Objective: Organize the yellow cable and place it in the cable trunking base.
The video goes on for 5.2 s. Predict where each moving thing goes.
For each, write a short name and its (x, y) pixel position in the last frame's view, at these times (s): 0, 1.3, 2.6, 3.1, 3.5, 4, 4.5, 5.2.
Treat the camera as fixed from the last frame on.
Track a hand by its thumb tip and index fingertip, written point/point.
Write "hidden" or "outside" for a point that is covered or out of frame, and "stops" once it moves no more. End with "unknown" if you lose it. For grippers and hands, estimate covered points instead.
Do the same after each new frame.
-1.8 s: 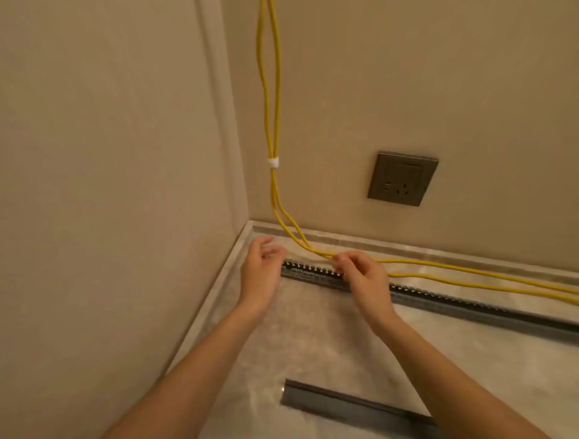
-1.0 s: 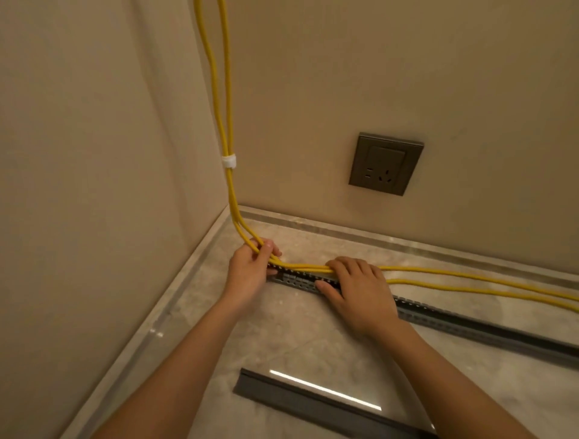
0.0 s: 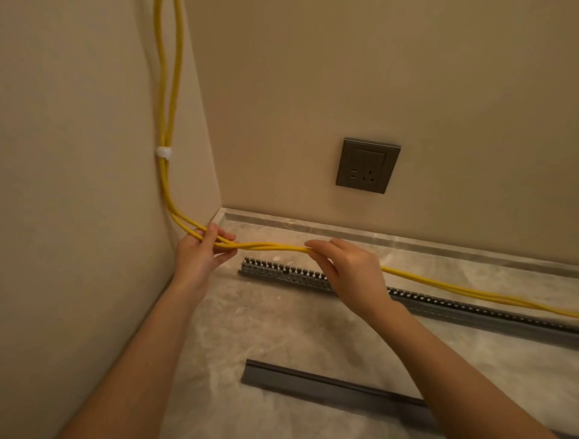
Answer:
yellow cable bundle: (285, 247) (288, 268) (292, 273) (291, 277) (318, 280) (323, 280) (322, 286) (320, 285)
left hand: (213, 225)/(225, 234) (245, 250)/(239, 248) (276, 272)/(279, 253) (281, 285)/(276, 255) (292, 287)/(290, 256) (289, 285)/(289, 256) (283, 283)/(271, 256) (266, 273)/(242, 247)
right hand: (313, 252)/(309, 245) (311, 288)/(309, 267) (305, 294)/(304, 271) (310, 296)/(307, 276) (356, 278)/(361, 274) (365, 281)/(379, 282) (357, 300)/(361, 286) (356, 302)/(359, 283)

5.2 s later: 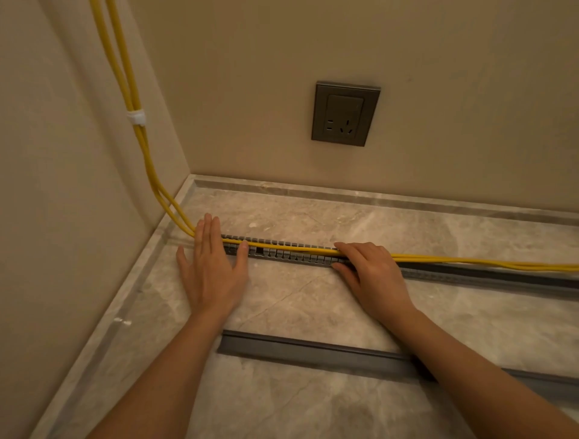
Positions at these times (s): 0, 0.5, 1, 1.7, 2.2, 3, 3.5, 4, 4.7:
yellow cable bundle: (299, 249) (304, 252) (288, 253) (358, 260) (395, 262) (392, 261) (400, 265) (406, 268) (453, 271)
left hand: (241, 241)/(212, 216) (244, 242)/(219, 217) (346, 262)/(339, 226) (380, 276)/(383, 245) (376, 275)/(383, 245) (376, 274)/(382, 243) (375, 274)/(381, 244) (379, 269)/(375, 237) (509, 285)/(499, 252)
right hand: (336, 264)/(339, 244) (337, 264)/(333, 249) (353, 249)/(354, 217) (458, 260)/(457, 247) (465, 264)/(456, 253) (457, 279)/(447, 261) (452, 286)/(446, 268) (455, 280)/(453, 267) (555, 279)/(550, 267)

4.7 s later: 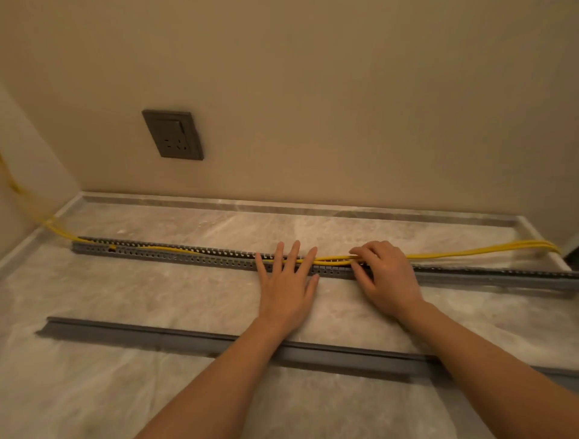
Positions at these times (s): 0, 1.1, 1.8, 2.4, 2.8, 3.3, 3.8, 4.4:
yellow cable bundle: (271, 262) (272, 261) (285, 260) (322, 262) (321, 263) (395, 265) (407, 264) (398, 264)
left hand: (316, 271)/(314, 243) (318, 271)/(317, 242) (328, 277)/(334, 252) (387, 271)/(375, 241) (396, 273)/(390, 244) (393, 268)/(389, 245) stops
right hand: (355, 264)/(355, 254) (357, 272)/(359, 265) (357, 275)/(356, 262) (387, 260)/(380, 242) (414, 257)/(412, 247) (436, 256)/(449, 257) (446, 263)/(458, 263) (433, 284)/(425, 260)

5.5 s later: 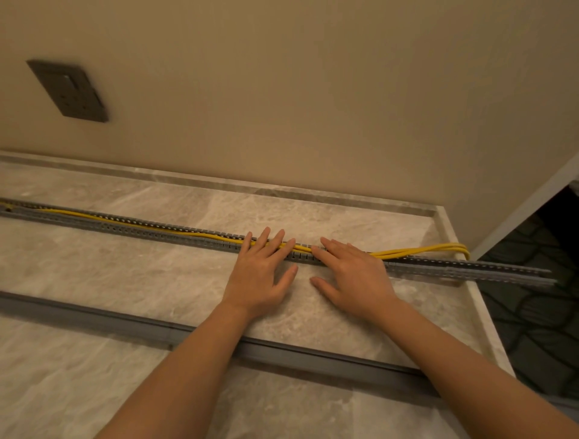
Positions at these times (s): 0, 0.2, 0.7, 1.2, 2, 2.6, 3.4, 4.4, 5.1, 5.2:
yellow cable bundle: (300, 248) (303, 249) (296, 251) (322, 250) (317, 251) (307, 254) (323, 252) stops
left hand: (295, 265)/(295, 237) (297, 267)/(296, 241) (289, 263)/(283, 252) (313, 259)/(312, 236) (384, 262)/(371, 240) stops
right hand: (310, 275)/(310, 242) (310, 277)/(312, 244) (310, 275)/(308, 245) (326, 257)/(320, 238) (521, 188)/(468, 241) (478, 248)/(456, 271) (540, 223)/(539, 233) (525, 265)/(543, 260) (446, 299)/(455, 267) (447, 298)/(456, 270)

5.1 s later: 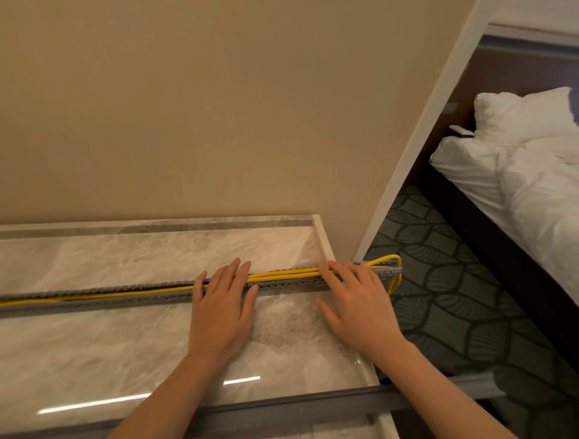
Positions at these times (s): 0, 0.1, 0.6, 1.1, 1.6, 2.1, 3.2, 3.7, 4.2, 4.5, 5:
left hand: (253, 285)/(248, 265) (253, 285)/(248, 265) (254, 286)/(248, 266) (256, 288)/(257, 261) (259, 291)/(266, 264) (257, 291)/(264, 264) (255, 290)/(263, 267) (267, 301)/(271, 270) (264, 300)/(270, 273) (264, 298)/(268, 266) (260, 296)/(258, 271)
right hand: (319, 306)/(324, 273) (319, 305)/(325, 276) (283, 311)/(286, 264) (270, 305)/(273, 266) (360, 215)/(347, 263) (383, 244)/(362, 284) (394, 256)/(398, 262) (323, 306)/(322, 267) (295, 307)/(301, 271) (276, 306)/(281, 262) (266, 309)/(267, 261)

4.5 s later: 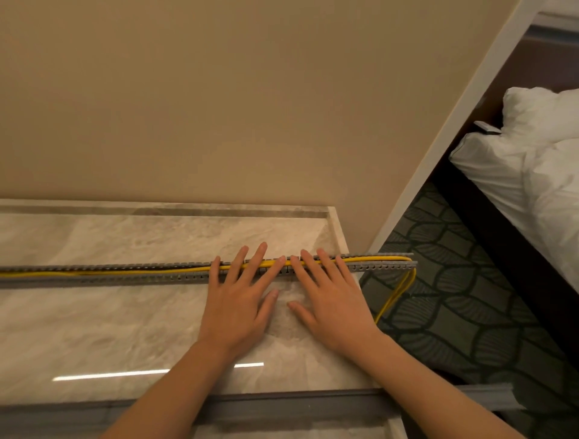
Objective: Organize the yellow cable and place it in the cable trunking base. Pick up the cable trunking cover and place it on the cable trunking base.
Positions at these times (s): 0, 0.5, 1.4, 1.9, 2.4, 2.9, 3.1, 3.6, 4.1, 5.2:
yellow cable bundle: (199, 270) (201, 267) (180, 260) outside stops
gray cable trunking cover: (222, 407) (222, 407) (222, 407) (31, 433) outside outside outside outside outside outside
left hand: (275, 289)/(281, 257) (271, 287)/(271, 261) (257, 294)/(261, 258) (47, 389)/(63, 345) outside outside outside outside outside outside
right hand: (287, 298)/(294, 254) (277, 300)/(280, 252) (258, 313)/(262, 262) outside/(29, 389) outside outside outside outside outside outside

